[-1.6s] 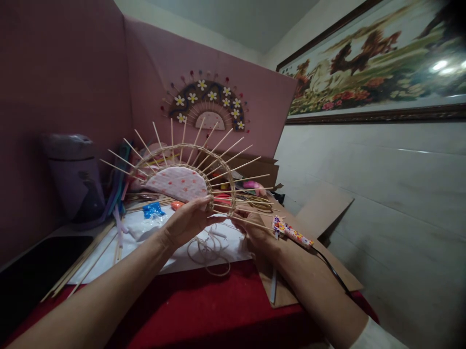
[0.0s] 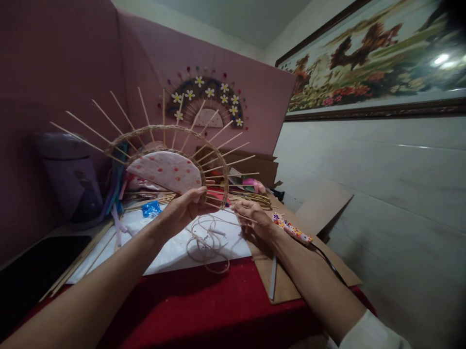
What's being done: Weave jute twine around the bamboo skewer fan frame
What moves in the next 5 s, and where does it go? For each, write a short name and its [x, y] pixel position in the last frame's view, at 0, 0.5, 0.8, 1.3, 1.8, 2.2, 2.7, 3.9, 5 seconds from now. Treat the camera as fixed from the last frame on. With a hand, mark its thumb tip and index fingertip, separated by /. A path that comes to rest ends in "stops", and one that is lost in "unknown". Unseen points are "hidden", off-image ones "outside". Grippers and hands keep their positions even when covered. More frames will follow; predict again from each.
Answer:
bamboo skewer fan frame with pink dotted center: [167, 161] [156, 159] [154, 160] [151, 163] [151, 164] [156, 163] [151, 162] [164, 164] [157, 161]
left hand: [206, 190]/[217, 195] [199, 185]/[209, 181] [200, 185]/[208, 178] [197, 182]/[205, 178] [198, 183]/[206, 174] [202, 186]/[210, 175] [196, 182]/[206, 179] [200, 181]/[212, 177] [197, 179]/[207, 173]
right hand: [234, 208]/[234, 211] [248, 194]/[251, 196] [241, 203]/[243, 205] [222, 222]/[221, 227] [219, 230]/[219, 234] [236, 200]/[235, 207] [255, 190]/[255, 200] [219, 230]/[214, 231] [248, 196]/[248, 199]

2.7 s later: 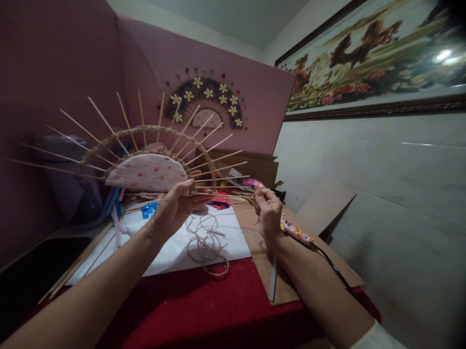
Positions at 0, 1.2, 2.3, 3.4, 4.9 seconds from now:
bamboo skewer fan frame with pink dotted center: [149, 163] [161, 165] [155, 162] [158, 165] [179, 170]
jute twine strand: [208, 241] [208, 244] [208, 243] [209, 244] [210, 250]
left hand: [194, 183]/[204, 180] [198, 182]/[210, 177] [195, 180]/[205, 174] [197, 181]/[206, 177] [205, 188]/[226, 196]
right hand: [254, 190]/[254, 201] [218, 231]/[213, 232] [247, 196]/[247, 200] [236, 205]/[239, 205] [226, 220]/[223, 225]

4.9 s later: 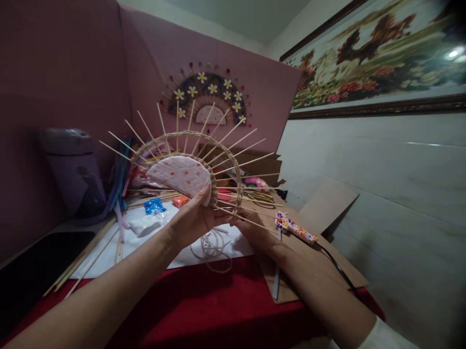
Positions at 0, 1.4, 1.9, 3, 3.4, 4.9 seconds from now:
left hand: [210, 184]/[231, 192] [221, 197]/[231, 199] stops

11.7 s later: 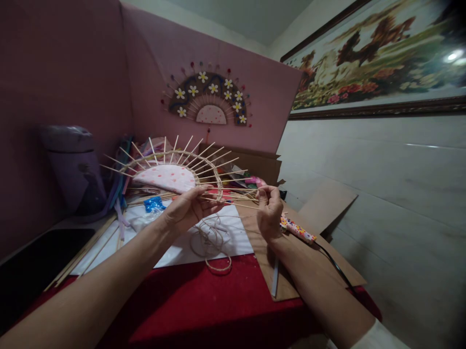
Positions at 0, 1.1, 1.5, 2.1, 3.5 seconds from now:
bamboo skewer fan frame with pink dotted center: [170, 171] [199, 178] [199, 176] stops
jute twine strand: [212, 240] [215, 249] stops
left hand: [209, 191]/[212, 188] [224, 204]/[235, 208] [224, 205]/[234, 209] [224, 204]/[232, 208] [224, 208]/[235, 209]

